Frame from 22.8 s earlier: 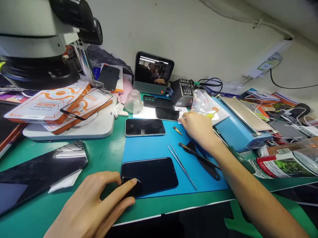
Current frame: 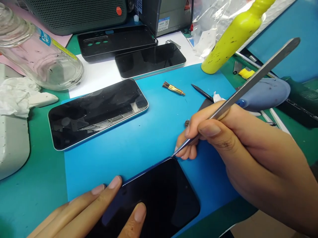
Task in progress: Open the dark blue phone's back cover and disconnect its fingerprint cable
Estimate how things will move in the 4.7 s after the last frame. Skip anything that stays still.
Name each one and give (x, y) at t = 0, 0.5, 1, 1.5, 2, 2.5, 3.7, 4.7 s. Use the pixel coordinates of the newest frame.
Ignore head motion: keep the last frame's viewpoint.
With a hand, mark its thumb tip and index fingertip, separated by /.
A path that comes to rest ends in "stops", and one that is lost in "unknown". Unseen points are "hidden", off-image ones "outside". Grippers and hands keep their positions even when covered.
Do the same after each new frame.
metal tweezers: (238, 97) (237, 97) hidden hidden hidden hidden (262, 152) (273, 160)
right hand: (193, 119)/(185, 139) (193, 118)/(185, 140) (216, 153)/(205, 139) unknown

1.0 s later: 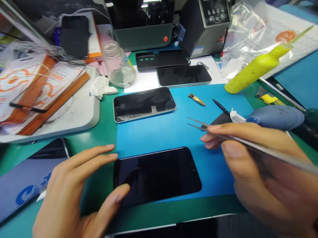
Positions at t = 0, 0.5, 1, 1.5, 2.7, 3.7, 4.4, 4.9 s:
metal tweezers: (258, 147) outside outside (270, 153) (253, 149) (259, 154) (267, 156) (265, 155)
left hand: (125, 188)/(115, 155) (129, 207)/(127, 171) (186, 196)/(186, 155) (151, 195)/(158, 174) (171, 191)/(173, 168) (175, 190)/(175, 168) stops
right hand: (221, 140)/(215, 129) (276, 142)/(244, 143) (247, 147)/(230, 149) (227, 145)/(210, 159) (219, 140)/(202, 155) (216, 147)/(206, 166) (221, 150)/(211, 171) (220, 148)/(210, 169)

